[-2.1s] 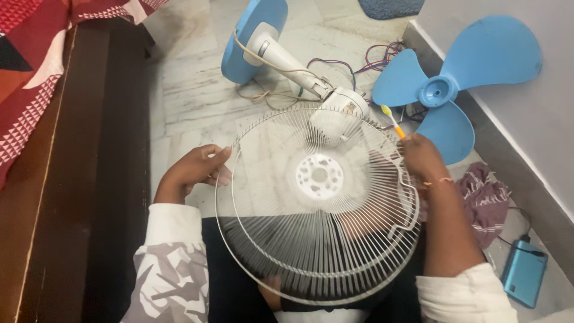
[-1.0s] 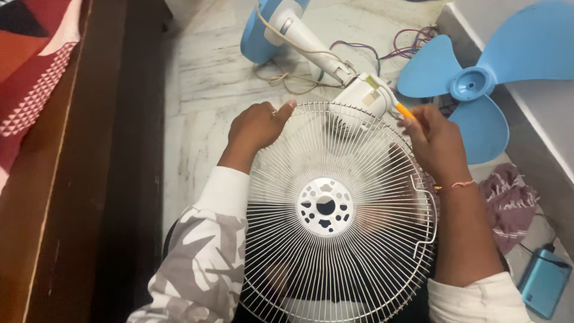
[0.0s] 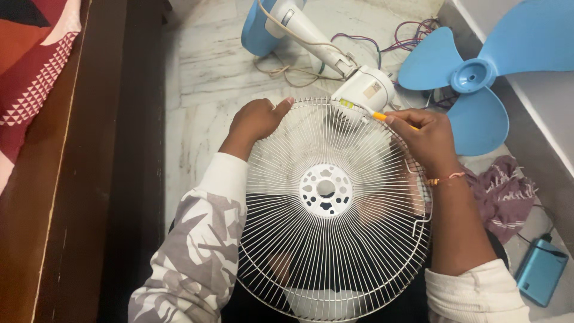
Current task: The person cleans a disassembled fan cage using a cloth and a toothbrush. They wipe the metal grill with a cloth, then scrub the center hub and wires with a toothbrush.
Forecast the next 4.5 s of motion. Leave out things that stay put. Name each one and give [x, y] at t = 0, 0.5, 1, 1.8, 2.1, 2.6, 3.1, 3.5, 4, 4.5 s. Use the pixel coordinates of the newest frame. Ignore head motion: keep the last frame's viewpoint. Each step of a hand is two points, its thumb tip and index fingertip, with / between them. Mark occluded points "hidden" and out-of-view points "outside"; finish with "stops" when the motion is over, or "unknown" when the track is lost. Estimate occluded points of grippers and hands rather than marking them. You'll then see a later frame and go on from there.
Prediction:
orange and white toothbrush: [378, 116] [367, 147] [366, 148] [367, 153] [370, 155] [373, 145] [375, 142] [375, 156] [379, 151] [390, 137]
left hand: [291, 99]/[271, 127] [289, 106]/[269, 126] [288, 110]/[268, 129] stops
right hand: [389, 121]/[389, 116] [380, 147]/[376, 145] [377, 149]/[372, 143] [381, 155]/[376, 151] [384, 159]/[377, 158] [385, 149]/[378, 148] [388, 145]/[381, 145] [389, 158]/[380, 158] [390, 151]/[382, 154] [402, 140]/[396, 139]

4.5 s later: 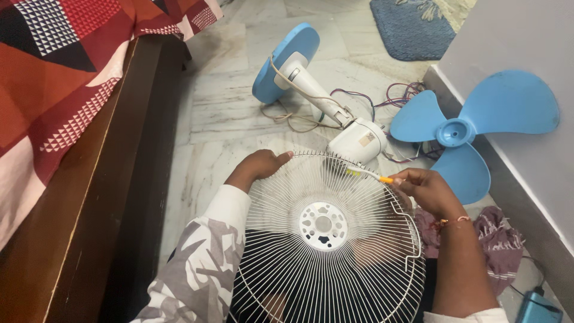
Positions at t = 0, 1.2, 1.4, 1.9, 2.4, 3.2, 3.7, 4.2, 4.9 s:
orange and white toothbrush: [385, 179] [388, 177] [389, 176] [383, 172] [368, 188] [367, 180] [366, 188] [368, 179] [406, 157]
right hand: [396, 183]/[390, 182] [400, 182]/[396, 183] [400, 182]/[396, 183] [392, 177]/[392, 177] [380, 188]/[376, 188] [378, 182]/[375, 181] [377, 187]/[377, 190] [378, 182]/[377, 184] [423, 153]/[423, 154]

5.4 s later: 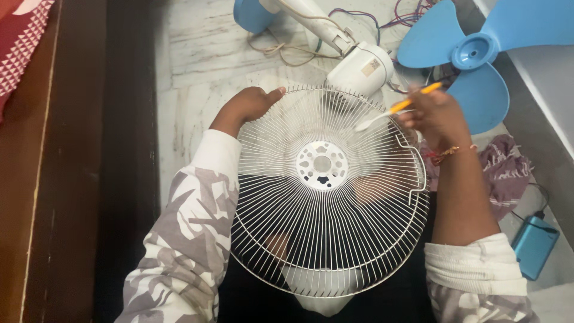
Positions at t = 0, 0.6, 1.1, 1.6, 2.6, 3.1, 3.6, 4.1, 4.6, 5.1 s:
orange and white toothbrush: [399, 107] [412, 107] [424, 109] [421, 116] [404, 121] [406, 120] [369, 118] [363, 140] [338, 170] [351, 160]
right hand: [413, 87]/[409, 95] [424, 91]/[432, 88] [436, 92]/[446, 91] [427, 98]/[436, 95] [408, 104]/[414, 101] [407, 101]/[417, 93] [376, 97]/[393, 89] [365, 126]/[382, 133] [344, 177]/[344, 165] [362, 171]/[355, 155]

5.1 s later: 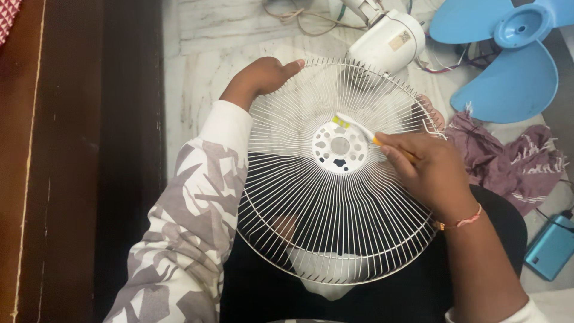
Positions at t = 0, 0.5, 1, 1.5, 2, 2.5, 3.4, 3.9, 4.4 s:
white wire fan cage: [340, 152] [339, 151] [340, 151] [340, 150] [337, 150] [335, 150] [338, 147] [343, 143] [353, 99]
orange and white toothbrush: [376, 140] [362, 161] [372, 146] [382, 143] [401, 166] [362, 150] [375, 164] [487, 109] outside
left hand: [302, 61]/[277, 82] [300, 63]/[275, 83] [301, 63]/[276, 83] [301, 62]/[276, 83] [300, 63]/[275, 83] [300, 59]/[275, 78] [300, 55]/[276, 76] [286, 58]/[259, 89] outside/[230, 3]
right hand: [387, 153]/[380, 135] [372, 173]/[366, 158] [380, 158]/[375, 143] [391, 154]/[387, 143] [415, 174]/[405, 170] [370, 162]/[367, 149] [388, 175]/[377, 162] [489, 121]/[489, 131] outside

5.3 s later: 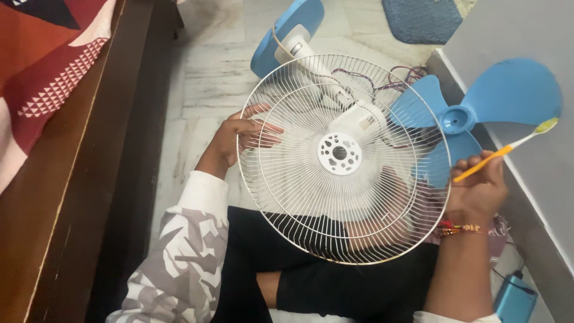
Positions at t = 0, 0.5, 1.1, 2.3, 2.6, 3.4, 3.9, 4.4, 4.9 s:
white wire fan cage: [340, 154] [338, 162] stops
orange and white toothbrush: [505, 151] [418, 138] [361, 155] [347, 159] [272, 183] [336, 159] [325, 154] [349, 151] [376, 107]
left hand: [257, 125]/[269, 106] [266, 133]/[281, 100] [266, 135]/[284, 97] [264, 134]/[280, 92] stops
right hand: [504, 159]/[486, 156] [418, 148]/[421, 134] [359, 163]/[367, 148] [340, 168]/[354, 157] [278, 200]/[277, 173] [334, 170]/[340, 157] [326, 171]/[329, 154] [345, 162]/[354, 146] [390, 127]/[382, 115]

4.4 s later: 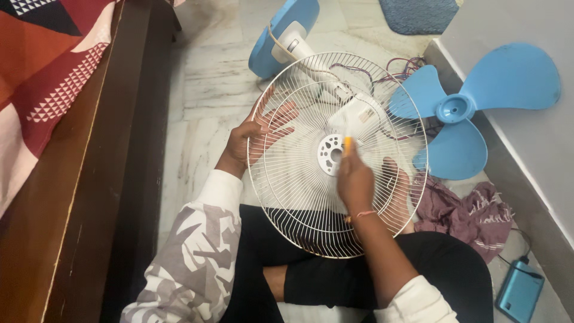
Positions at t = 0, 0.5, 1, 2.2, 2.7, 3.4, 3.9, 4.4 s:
white wire fan cage: [337, 155] [336, 155] [333, 150] [328, 166] [330, 162] [334, 157] [342, 157] [342, 163]
orange and white toothbrush: [348, 143] [373, 97] [423, 103] [340, 218] [347, 210] [345, 186] [375, 149] [388, 147]
left hand: [261, 130]/[275, 88] [261, 132]/[275, 88] [258, 125]/[273, 85] [241, 139]/[239, 153] unknown
right hand: [344, 153]/[352, 137] [387, 117]/[378, 105] [433, 109]/[436, 102] [347, 208]/[347, 199] [351, 199]/[358, 193] [349, 176]/[351, 172] [383, 147]/[386, 145] [394, 147]/[399, 145]

